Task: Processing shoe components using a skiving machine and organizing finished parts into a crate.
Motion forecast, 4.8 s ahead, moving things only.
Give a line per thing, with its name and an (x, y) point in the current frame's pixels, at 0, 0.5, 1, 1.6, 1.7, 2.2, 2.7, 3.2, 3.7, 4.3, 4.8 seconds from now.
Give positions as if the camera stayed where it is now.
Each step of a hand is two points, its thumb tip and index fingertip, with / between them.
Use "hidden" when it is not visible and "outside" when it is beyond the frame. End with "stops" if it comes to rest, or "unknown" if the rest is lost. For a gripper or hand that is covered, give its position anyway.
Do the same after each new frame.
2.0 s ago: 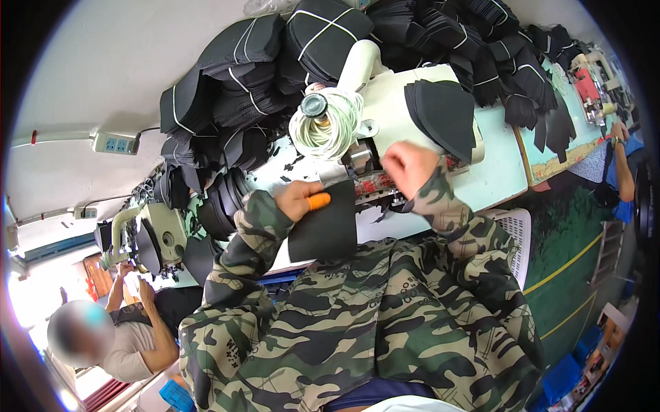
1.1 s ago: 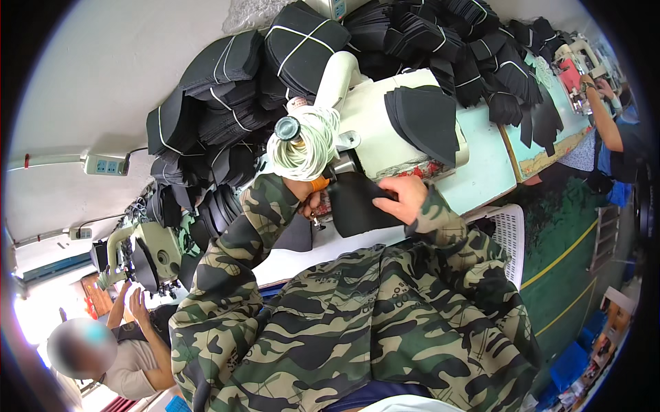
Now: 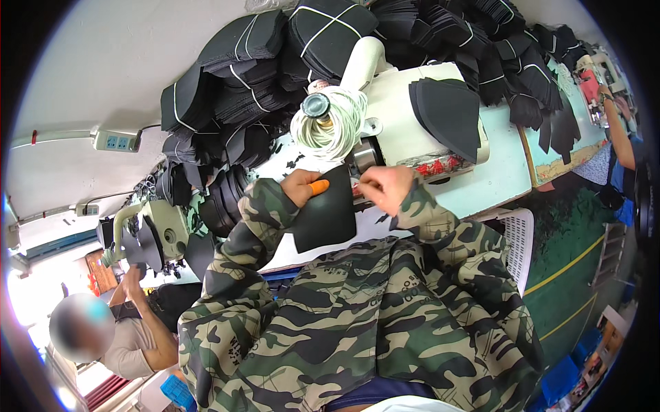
black shoe panel: (324, 211) (358, 197) (441, 125) (457, 116) (457, 116) (457, 116) (457, 116) hidden hidden hidden hidden
black shoe panel: hidden (313, 218) (313, 218) (331, 226) (333, 223) (348, 202) (381, 193) (459, 112) (465, 119) stops
black shoe panel: hidden hidden hidden hidden hidden (311, 225) (311, 225) (306, 215) (332, 230) (328, 206) (373, 193)
left hand: (326, 187)/(328, 191) (348, 164)/(346, 175) (307, 168)/(304, 164) (334, 204)/(334, 207) (336, 198)/(337, 202) (354, 170)/(351, 174) (340, 164)/(339, 179) (303, 204)/(299, 187) (334, 209)/(331, 212) (333, 176)/(336, 179) (342, 162)/(339, 174)
right hand: (363, 187)/(366, 184) (377, 171)/(381, 156) (471, 143)/(472, 133) (362, 202)/(364, 203) (358, 197)/(359, 202) (378, 166)/(382, 150) (405, 193)/(407, 185) (463, 147)/(464, 140) (363, 215)/(362, 206) (378, 172)/(381, 161) (390, 186)/(396, 175)

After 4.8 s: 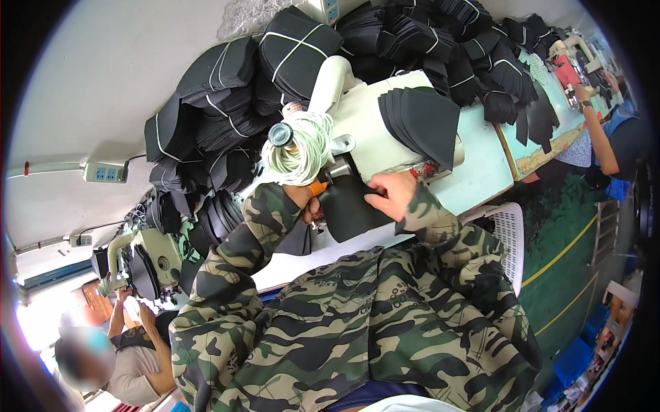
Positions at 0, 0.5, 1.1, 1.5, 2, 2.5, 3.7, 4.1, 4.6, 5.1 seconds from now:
black shoe panel: (353, 207) (431, 117) (432, 122) (432, 122) (432, 122) (432, 122) hidden hidden hidden hidden
black shoe panel: (295, 241) (294, 233) (313, 235) (309, 227) (336, 213) (388, 165) (432, 124) (432, 124) hidden hidden
black shoe panel: hidden hidden hidden hidden (293, 238) (293, 238) (306, 228) (343, 211) (430, 124) (431, 123)
black shoe panel: hidden hidden hidden hidden hidden hidden hidden (295, 237) (295, 237) (293, 260)
left hand: (321, 180)/(320, 192) (293, 222)/(282, 210) (313, 209)/(317, 215) (308, 200)/(312, 205) (329, 182)/(323, 192) (289, 169)/(294, 172) (315, 197)/(318, 202) (327, 181)/(328, 190) (289, 204)/(278, 198) (297, 240)/(295, 240)
right hand: (368, 198)/(373, 187) (424, 152)/(426, 144) (334, 215)/(345, 221) (353, 190)/(355, 185) (355, 184)/(357, 171) (420, 167)/(419, 161) (351, 193)/(353, 186) (359, 186)/(362, 176) (464, 135)/(463, 126) (352, 226)/(353, 217)

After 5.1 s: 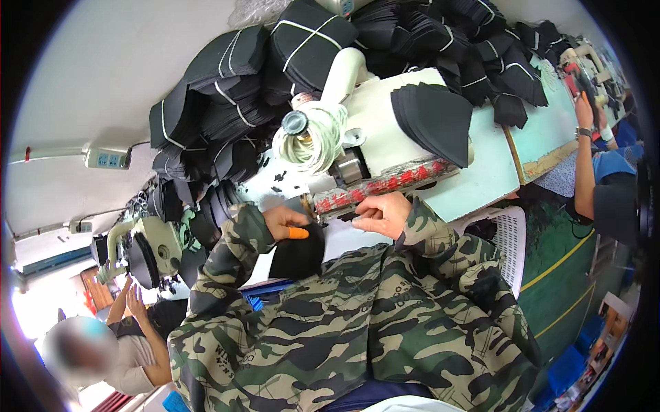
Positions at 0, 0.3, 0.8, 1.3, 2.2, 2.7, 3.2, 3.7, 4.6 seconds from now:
black shoe panel: (298, 252) (321, 230) (327, 214) (371, 201) (455, 121) (455, 121) (455, 121) (455, 121) hidden
black shoe panel: hidden hidden hidden (300, 232) (318, 260) (320, 254) (313, 221) (329, 214) (453, 116)
left hand: (302, 232)/(300, 232) (323, 204)/(326, 209) (338, 179)/(336, 185) (327, 176)/(329, 189) (327, 249)/(317, 248) (329, 235)/(323, 239) (312, 202)/(316, 206) (333, 184)/(337, 182) (298, 213)/(289, 197)
right hand: (360, 221)/(361, 212) (343, 206)/(352, 214) (365, 176)/(367, 164) (385, 198)/(391, 192) (355, 190)/(362, 177) (357, 184)/(359, 175) (381, 217)/(383, 207) (363, 178)/(365, 160) (429, 154)/(434, 145)

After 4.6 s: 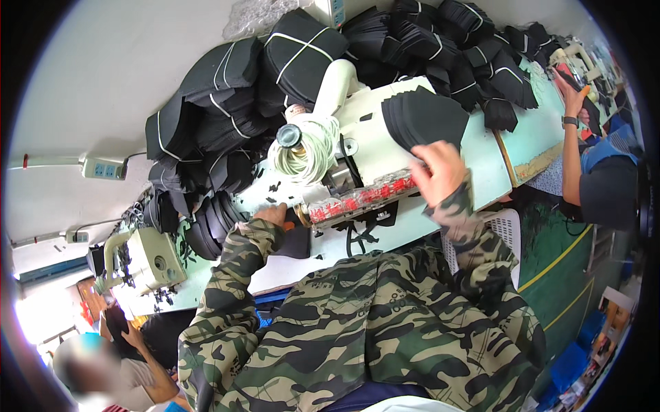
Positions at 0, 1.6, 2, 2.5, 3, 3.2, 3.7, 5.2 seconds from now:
black shoe panel: (293, 238) (360, 212) (436, 120) (437, 130) (437, 130) (437, 130) (437, 130) hidden
black shoe panel: hidden (293, 244) (292, 240) (314, 250) (304, 230) (319, 226) (358, 210) (433, 125)
black shoe panel: hidden hidden hidden hidden hidden hidden (293, 242) (307, 232)
left hand: (290, 226)/(281, 210) (322, 185)/(320, 200) (287, 232)/(280, 214) (314, 234)/(318, 233) (304, 204)/(306, 209) (327, 191)/(328, 196) (319, 184)/(316, 198) (317, 203)/(321, 204)
right hand: (415, 161)/(420, 153) (375, 208)/(381, 200) (421, 156)/(422, 146) (343, 226)/(345, 219) (351, 195)/(354, 189) (352, 187)/(353, 171) (370, 207)/(373, 197) (349, 195)/(351, 188)

